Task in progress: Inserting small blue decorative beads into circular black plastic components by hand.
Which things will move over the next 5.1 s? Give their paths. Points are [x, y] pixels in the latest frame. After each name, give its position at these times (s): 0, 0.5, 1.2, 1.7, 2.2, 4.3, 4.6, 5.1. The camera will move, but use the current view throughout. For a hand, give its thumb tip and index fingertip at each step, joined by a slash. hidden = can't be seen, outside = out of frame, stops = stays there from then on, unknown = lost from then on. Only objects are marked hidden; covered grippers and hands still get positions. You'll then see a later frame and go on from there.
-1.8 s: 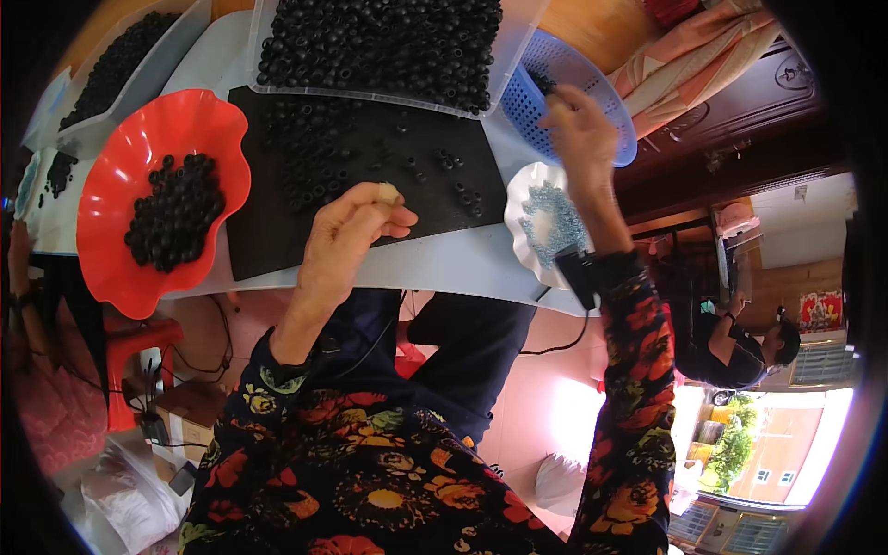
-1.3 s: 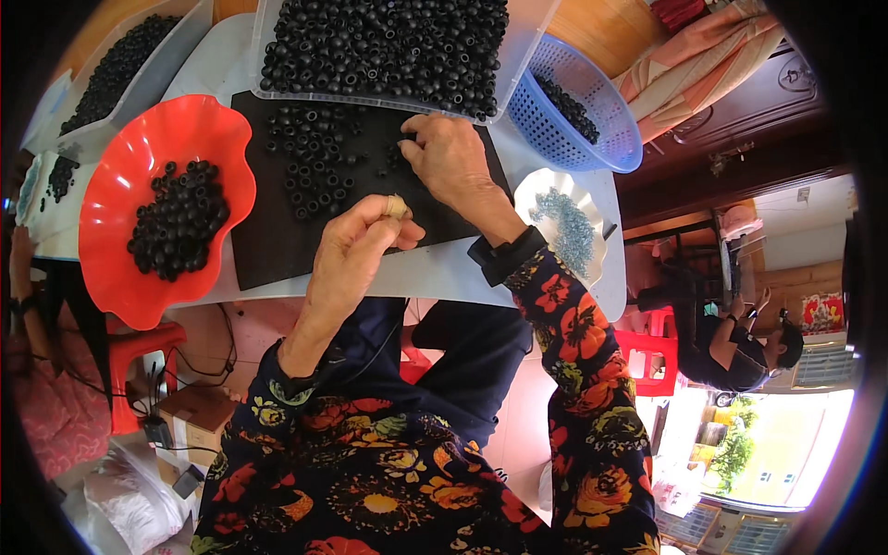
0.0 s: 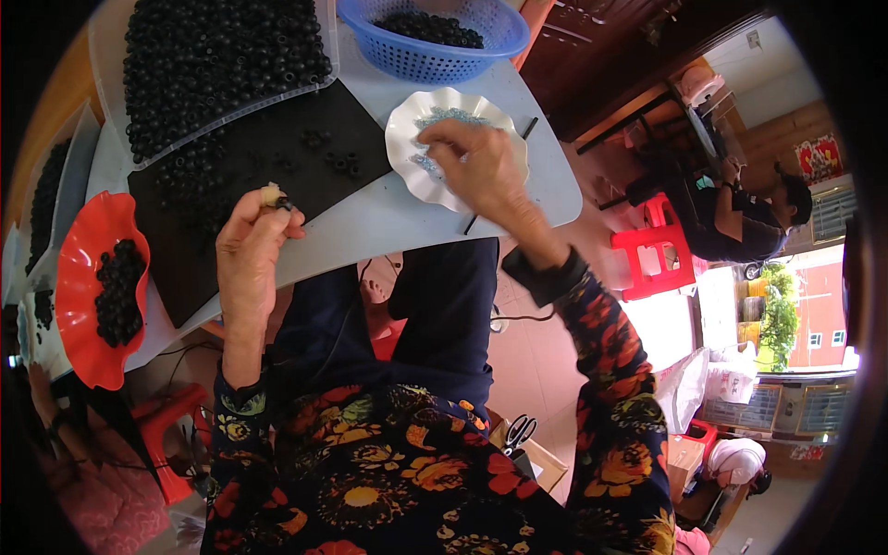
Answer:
right hand: [440, 146]/[427, 142] [454, 149]/[438, 145] [448, 154]/[443, 146] [449, 146]/[447, 135] [454, 143]/[447, 135] [469, 144]/[463, 139] [453, 163]/[443, 153] [453, 159]/[444, 147]

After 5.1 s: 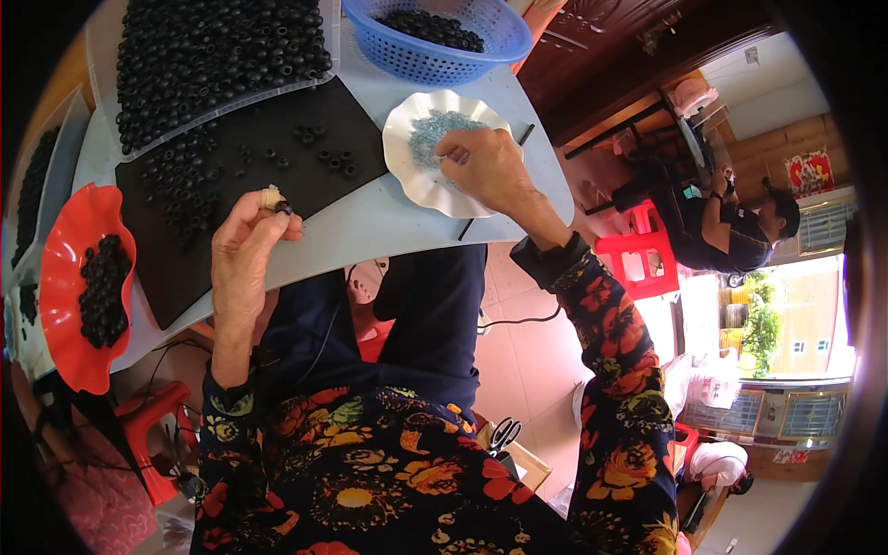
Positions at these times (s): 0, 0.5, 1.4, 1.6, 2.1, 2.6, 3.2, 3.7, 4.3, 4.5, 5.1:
round black plastic bead: [283, 207] [311, 204] [260, 209] [275, 213] [271, 214] [275, 210] [275, 211] [270, 204] hidden hidden hidden
left hand: [278, 216]/[286, 200] [303, 219]/[309, 200] [260, 222]/[260, 204] [274, 225]/[277, 209] [270, 225]/[275, 208] [274, 223]/[277, 201] [274, 219]/[279, 202] [267, 218]/[273, 199] [274, 219]/[277, 210] [272, 223]/[281, 209] [253, 211]/[269, 197]
right hand: [450, 163]/[441, 151] [329, 197]/[316, 185] [281, 182]/[279, 178] [252, 136]/[248, 129] [279, 147]/[277, 133] [289, 195]/[277, 189] [287, 200]/[273, 196] [288, 219]/[266, 189] [280, 222]/[266, 195] [278, 225]/[267, 195] [294, 210]/[282, 186]

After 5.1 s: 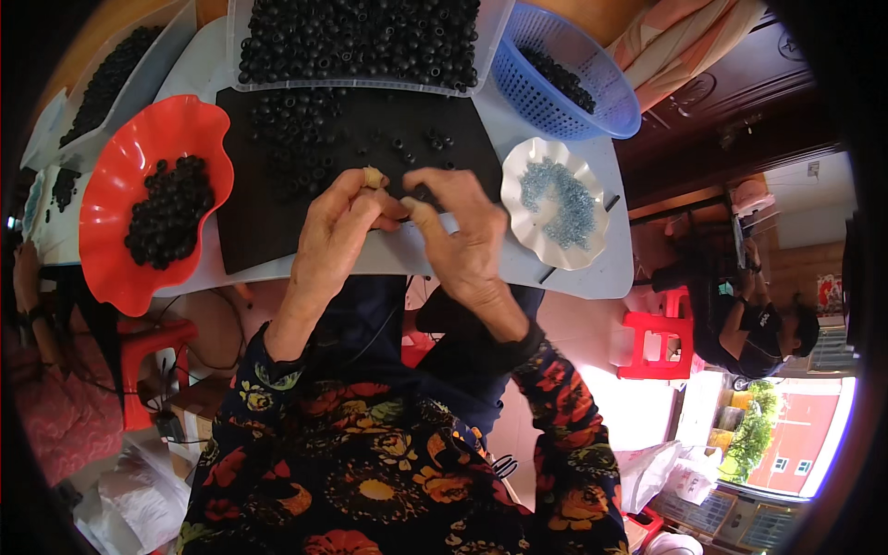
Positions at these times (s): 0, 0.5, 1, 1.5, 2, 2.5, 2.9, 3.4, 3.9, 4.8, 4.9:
round black plastic bead: hidden hidden [383, 178] [388, 193] [387, 192] [386, 194] [391, 197] [429, 212] [412, 199] [387, 198] [387, 197]
left hand: [374, 192]/[388, 185] [379, 200]/[389, 190] [364, 186]/[378, 173] [379, 195]/[392, 186] [377, 196]/[390, 187] [378, 200]/[389, 186] [381, 200]/[394, 189] [417, 217]/[432, 204] [405, 205]/[418, 194] [380, 207]/[392, 195] [379, 203]/[393, 194]
right hand: [414, 207]/[415, 181] [423, 139]/[420, 117] [397, 193]/[395, 170] [443, 208]/[441, 190] [559, 202]/[548, 193] [573, 201]/[560, 193] [550, 211]/[544, 199] [472, 192]/[462, 183] [426, 199]/[419, 190] [401, 162]/[398, 154] [403, 181]/[398, 173]

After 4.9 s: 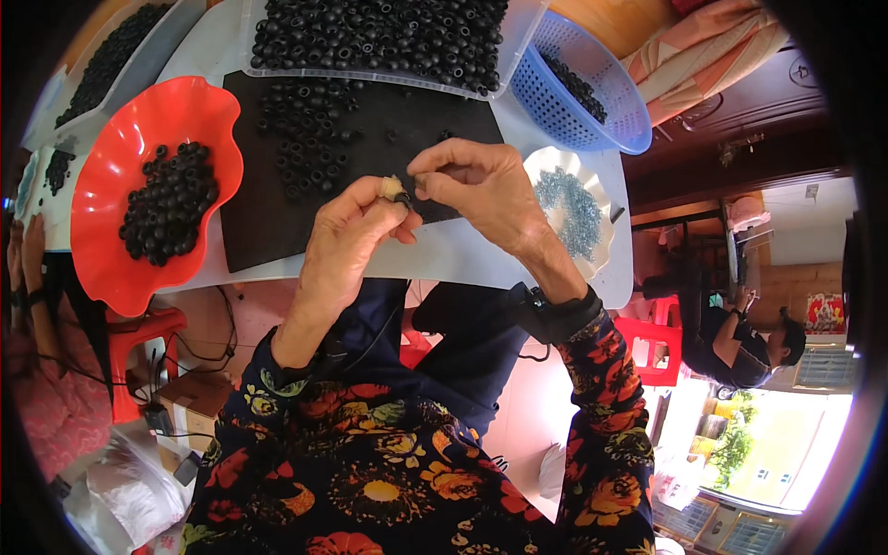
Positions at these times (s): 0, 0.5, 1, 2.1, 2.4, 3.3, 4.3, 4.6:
round black plastic bead: [402, 200] [406, 200] [410, 200] [407, 198] [411, 202] [427, 199] hidden hidden
left hand: [395, 206]/[408, 197] [401, 207]/[413, 199] [402, 208]/[414, 200] [392, 206]/[409, 197] [398, 206]/[408, 201] [389, 184]/[414, 193] [399, 200]/[418, 201] [401, 198]/[416, 195]
right hand: [422, 184]/[415, 176] [425, 196]/[413, 189] [428, 200]/[417, 187] [413, 224]/[414, 184] [408, 222]/[413, 187] [416, 211]/[420, 186] [441, 169]/[445, 141] [433, 175]/[433, 159]

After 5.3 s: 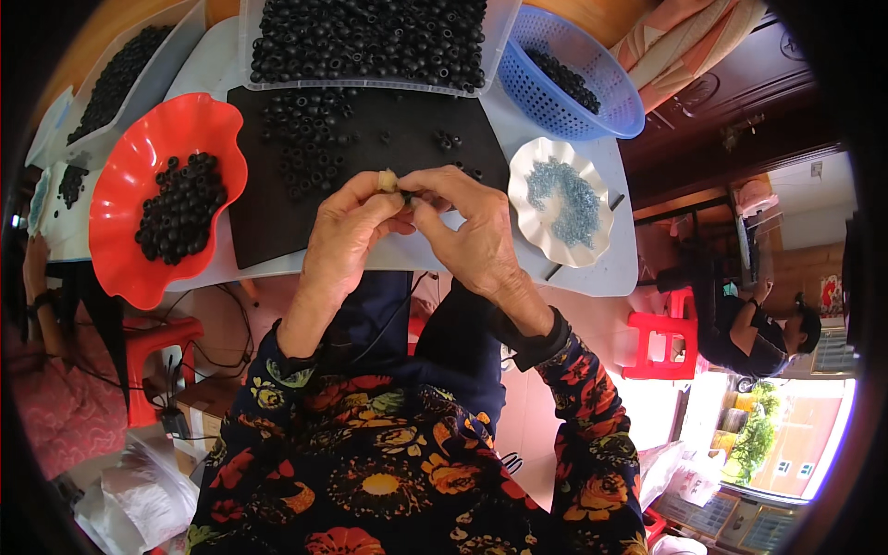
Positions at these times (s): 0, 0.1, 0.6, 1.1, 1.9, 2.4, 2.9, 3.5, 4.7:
round black plastic bead: [405, 196] [407, 199] [404, 198] [388, 188] [375, 185] [379, 183] [379, 183] [383, 186] [389, 184]
left hand: [392, 194]/[403, 186] [395, 197]/[404, 186] [395, 207]/[403, 186] [383, 197]/[388, 178] [369, 193]/[375, 177] [372, 186]/[382, 178] [371, 187]/[380, 178] [376, 189]/[387, 176] [379, 189]/[393, 175]
right hand: [421, 203]/[410, 183] [425, 206]/[415, 186] [430, 195]/[425, 181] [417, 149]/[408, 141] [400, 160]/[394, 152] [572, 193]/[565, 184] [572, 192]/[562, 183] [542, 211]/[534, 198] [419, 178]/[419, 163]

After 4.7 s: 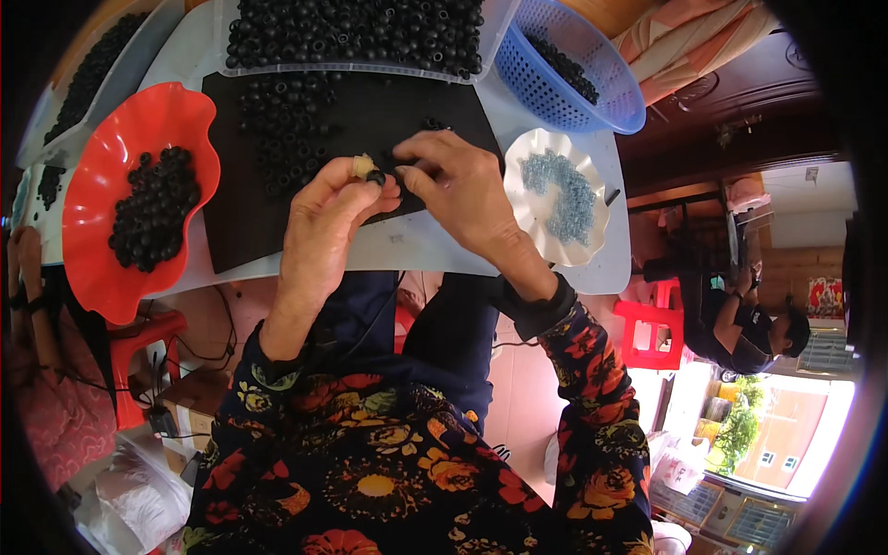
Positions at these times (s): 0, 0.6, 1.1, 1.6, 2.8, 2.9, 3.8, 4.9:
round black plastic bead: [376, 178] [374, 176] [384, 188] [383, 182] [382, 157] [380, 161] [386, 195] [373, 193]
left hand: [365, 183]/[380, 167] [365, 183]/[380, 167] [373, 198]/[388, 179] [373, 190]/[387, 174] [376, 162]/[384, 147] [373, 164]/[381, 149] [383, 208]/[390, 187] [370, 202]/[375, 187]
right hand: [408, 171]/[408, 154] [400, 278]/[400, 258] [418, 181]/[411, 176] [457, 168]/[451, 159] [409, 203]/[414, 191] [410, 202]/[415, 191] [404, 202]/[398, 190] [389, 158]/[387, 150]

